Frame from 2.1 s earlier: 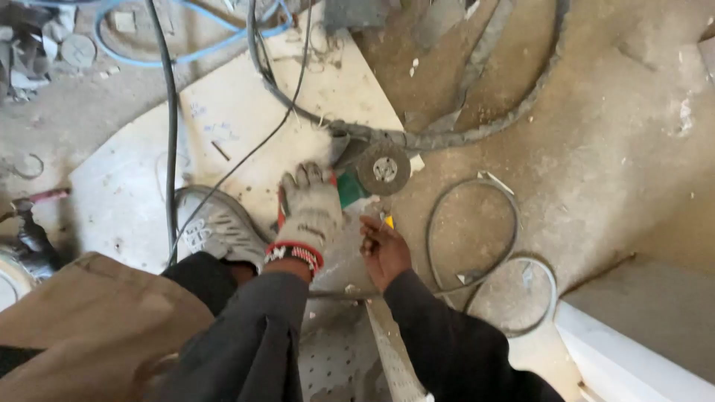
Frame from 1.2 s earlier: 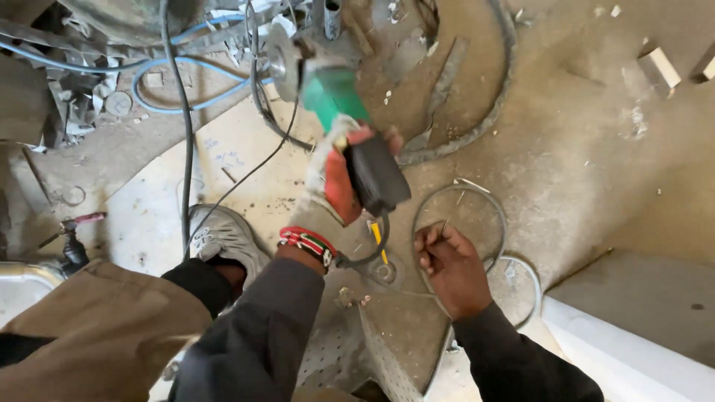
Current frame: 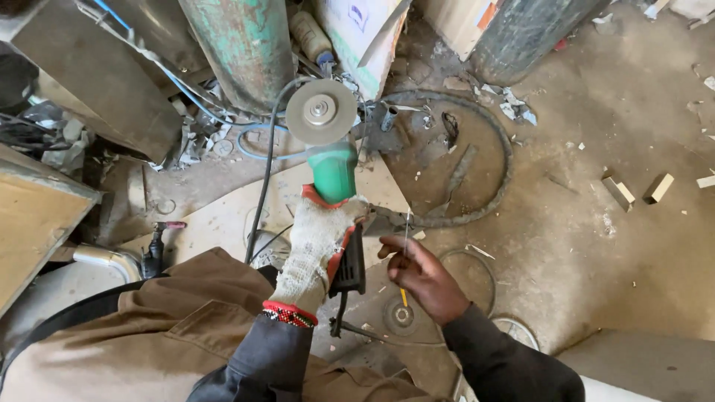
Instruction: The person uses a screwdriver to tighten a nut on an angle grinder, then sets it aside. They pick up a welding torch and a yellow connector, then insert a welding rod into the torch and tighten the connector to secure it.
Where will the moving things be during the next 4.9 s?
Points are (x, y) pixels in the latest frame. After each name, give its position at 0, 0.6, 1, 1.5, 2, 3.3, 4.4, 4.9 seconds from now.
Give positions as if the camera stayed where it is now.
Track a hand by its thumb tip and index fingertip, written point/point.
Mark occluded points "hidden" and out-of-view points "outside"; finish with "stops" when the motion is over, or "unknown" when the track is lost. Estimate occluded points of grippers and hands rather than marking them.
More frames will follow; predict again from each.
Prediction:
green angle grinder: (333, 184) (342, 203) stops
thin tungsten welding rod: (406, 238) (398, 160) (394, 164) (395, 166) (396, 169) (396, 172) (388, 175) (394, 172)
left hand: (361, 197)/(337, 185) (364, 232)/(341, 218) (359, 230)/(336, 224) (363, 216)/(340, 218) (366, 219)/(342, 217) (367, 229)/(346, 229) stops
right hand: (389, 273)/(384, 238) (412, 170)/(404, 161) (402, 171)/(397, 169) (403, 173)/(396, 171) (404, 178)/(396, 172) (403, 181)/(399, 172) (399, 184)/(389, 180) (399, 180)/(396, 177)

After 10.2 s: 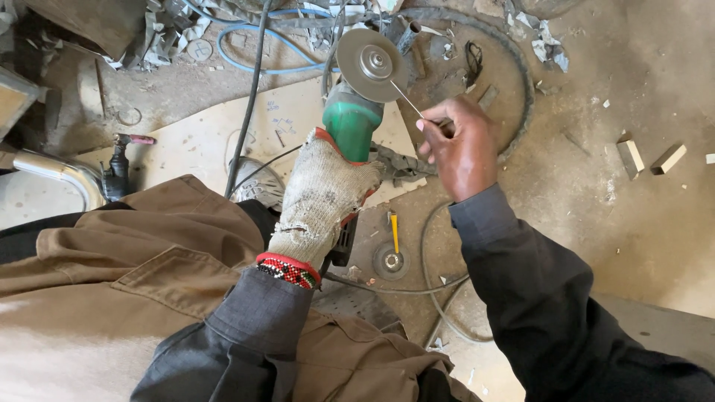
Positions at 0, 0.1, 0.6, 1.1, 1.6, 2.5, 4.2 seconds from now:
green angle grinder: (351, 142) (352, 139) (353, 140) (358, 138) (359, 136) (392, 115) (559, 44)
thin tungsten welding rod: (418, 111) (419, 110) (410, 111) (419, 108) (425, 122) (417, 187) hidden
left hand: (367, 160)/(347, 160) (366, 161)/(347, 161) (364, 160)/(344, 161) (362, 160)/(342, 161) (356, 158)/(335, 158) (349, 164)/(327, 164) (413, 150)/(397, 153)
right hand: (424, 119)/(426, 116) (424, 119)/(424, 116) (419, 117)/(413, 115) (433, 114)/(418, 114) (432, 138)/(435, 126) (392, 214)/(391, 181) (426, 228)/(415, 230)

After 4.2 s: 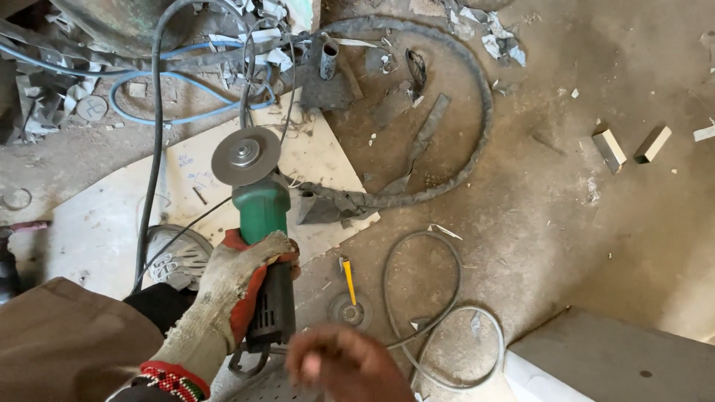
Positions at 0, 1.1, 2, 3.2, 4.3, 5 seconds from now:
green angle grinder: (264, 232) (392, 155) (441, 182) (488, 213) (488, 213) hidden
yellow torch back cap: (349, 279) (349, 279) (349, 279) (355, 273) (153, 177) hidden
left hand: (292, 241)/(275, 244) (309, 263)/(294, 243) (310, 265)/(298, 236) (341, 279)/(328, 256) outside unknown
right hand: (304, 364)/(296, 361) (378, 179)/(386, 175) (424, 207)/(440, 203) (356, 291)/(362, 283) (166, 185)/(183, 192) unknown

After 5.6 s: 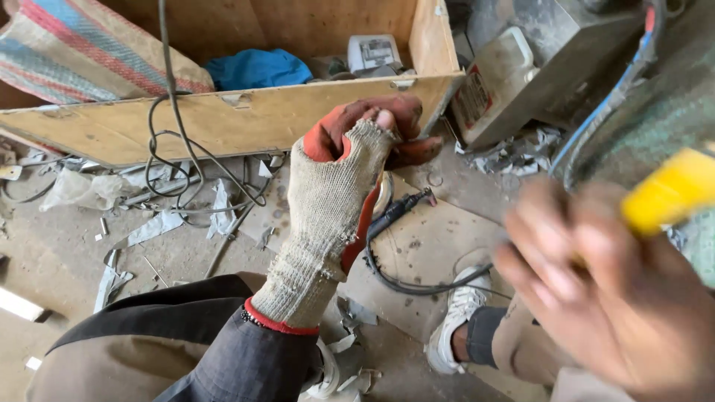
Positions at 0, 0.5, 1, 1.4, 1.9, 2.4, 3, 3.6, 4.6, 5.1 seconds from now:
thin tungsten welding rod: hidden hidden hidden (495, 174) (484, 173) (467, 193) (484, 194) (465, 188) (458, 168) (525, 93)
yellow torch back cap: (668, 195) (691, 237) outside (677, 191) (572, 187) (554, 189) (555, 174) (519, 190) (529, 191) (591, 118)
small copper collet: hidden hidden hidden (388, 125) (409, 134) (423, 147) (428, 145) (433, 143) (441, 153) (500, 74)
left hand: (388, 107)/(412, 114) (372, 96)/(395, 103) (393, 97)/(416, 107) (379, 82)/(394, 107) (403, 96)/(411, 118) (423, 99)/(433, 131) (461, 209)/(496, 164) (475, 157)/(502, 161) (494, 173)/(511, 178) (405, 187)/(396, 196)

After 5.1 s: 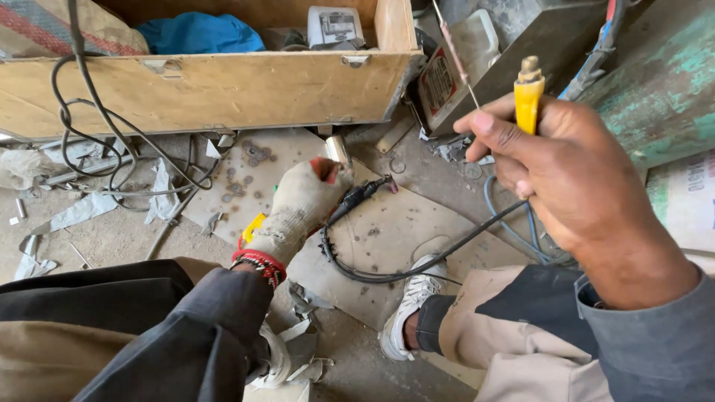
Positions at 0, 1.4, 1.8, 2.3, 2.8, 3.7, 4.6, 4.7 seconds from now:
thin tungsten welding rod: (459, 65) (429, 35) (399, 80) (412, 89) (416, 92) (438, 105) hidden hidden
yellow torch back cap: (528, 98) (519, 60) (507, 72) (493, 82) (476, 94) (492, 88) (480, 95) (481, 96)
small copper collet: (452, 50) (415, 21) (390, 78) (398, 87) (393, 91) hidden hidden hidden
welding torch with pink nozzle: (355, 198) (349, 184) (343, 169) (347, 166) (364, 175) (413, 188) (417, 200) (419, 202)
left hand: (345, 171)/(339, 180) (348, 111)/(354, 129) (325, 117)/(365, 112) (349, 132)/(352, 132) (371, 132)/(368, 146) (428, 142)/(418, 145) (434, 153)/(424, 161) (436, 156)/(427, 159)
right hand: (479, 122)/(462, 129) (465, 86)/(466, 126) (457, 95)/(456, 82) (454, 99)/(473, 91) (444, 106)/(464, 88) (451, 109)/(457, 111) (450, 119)/(453, 114) (449, 121)/(453, 114)

